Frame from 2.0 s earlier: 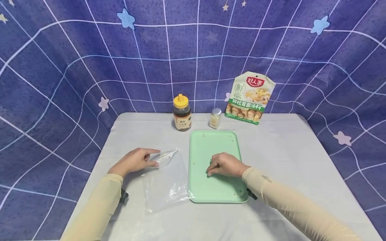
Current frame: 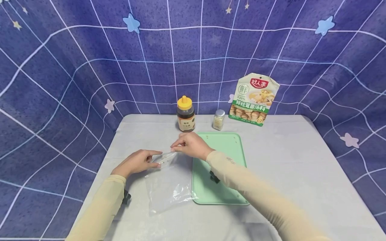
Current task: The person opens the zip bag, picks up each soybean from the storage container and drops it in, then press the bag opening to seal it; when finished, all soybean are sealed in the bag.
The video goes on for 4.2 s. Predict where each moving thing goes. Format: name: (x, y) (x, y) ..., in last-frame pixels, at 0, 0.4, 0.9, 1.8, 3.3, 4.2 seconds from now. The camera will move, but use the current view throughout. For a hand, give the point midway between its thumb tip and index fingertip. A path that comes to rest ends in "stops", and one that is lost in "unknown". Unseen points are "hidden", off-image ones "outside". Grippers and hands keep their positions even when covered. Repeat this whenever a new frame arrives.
soybean: (197, 165) (197, 165) (197, 165) (164, 152) hidden hidden
right hand: (168, 149) (197, 156) (192, 166) (160, 153) (200, 149) (208, 162)

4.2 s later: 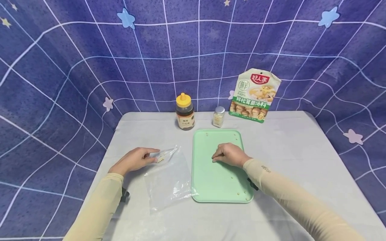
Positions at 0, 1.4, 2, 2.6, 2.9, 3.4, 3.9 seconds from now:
soybean: (213, 161) (166, 146) hidden hidden hidden hidden hidden
soybean: (232, 177) (232, 177) (232, 177) (232, 178) (231, 179) (184, 154) (162, 149)
right hand: (208, 160) (162, 147) (222, 171) (227, 179) (226, 179) (180, 155) (157, 150)

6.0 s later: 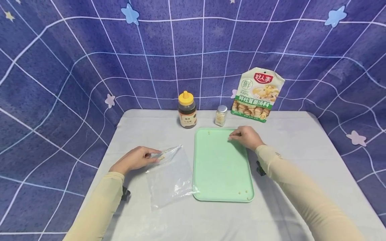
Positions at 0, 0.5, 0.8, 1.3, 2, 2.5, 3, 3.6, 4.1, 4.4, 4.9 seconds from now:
soybean: (229, 139) (176, 144) (162, 143) (161, 144) hidden hidden hidden hidden hidden hidden hidden
soybean: (237, 134) (237, 134) (237, 134) (237, 134) (237, 134) (235, 134) (231, 131) (170, 144) (161, 147) hidden hidden
right hand: (225, 138) (172, 144) (158, 144) (157, 143) (232, 131) (231, 134) (227, 133) (168, 144) (157, 148) (158, 148) (193, 133)

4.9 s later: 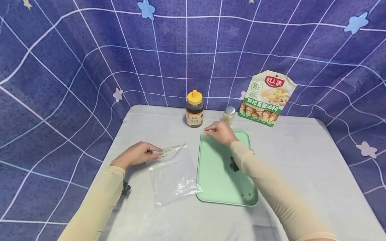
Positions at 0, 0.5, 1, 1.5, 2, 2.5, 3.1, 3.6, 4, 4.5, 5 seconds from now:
soybean: (215, 135) (215, 135) (213, 136) (210, 137) (167, 144) (164, 145) hidden hidden hidden hidden hidden
soybean: (215, 133) (215, 133) (215, 133) (215, 133) (215, 133) (215, 133) (214, 133) (213, 134) (214, 133) (190, 136) (164, 141)
right hand: (200, 132) (211, 136) (209, 137) (204, 138) (164, 145) (160, 145) (204, 136) (208, 135) (210, 134) (185, 137) (160, 141)

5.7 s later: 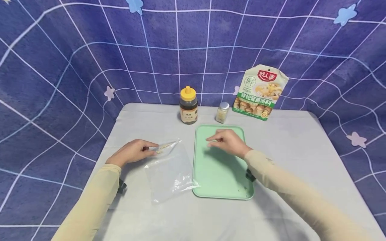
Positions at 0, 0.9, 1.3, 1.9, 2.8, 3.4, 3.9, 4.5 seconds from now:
soybean: (238, 190) (238, 189) (228, 166) (167, 140) hidden hidden hidden hidden
soybean: (245, 189) (245, 189) (245, 189) (245, 189) (245, 189) (245, 189) (245, 187) (224, 156)
right hand: (203, 144) (235, 192) (224, 169) (163, 141) (162, 138) (238, 177) (241, 189) (220, 158)

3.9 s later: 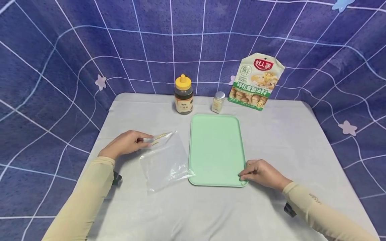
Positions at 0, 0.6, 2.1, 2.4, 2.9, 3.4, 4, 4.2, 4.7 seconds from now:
soybean: (240, 177) (220, 146) hidden hidden hidden hidden hidden hidden hidden
soybean: (241, 183) (241, 183) (241, 183) (241, 183) (244, 183) (241, 182) (191, 131) (164, 127) (154, 128)
right hand: (237, 179) (216, 148) (160, 134) (198, 146) (240, 184) (238, 185) (187, 134) (160, 128) (149, 128)

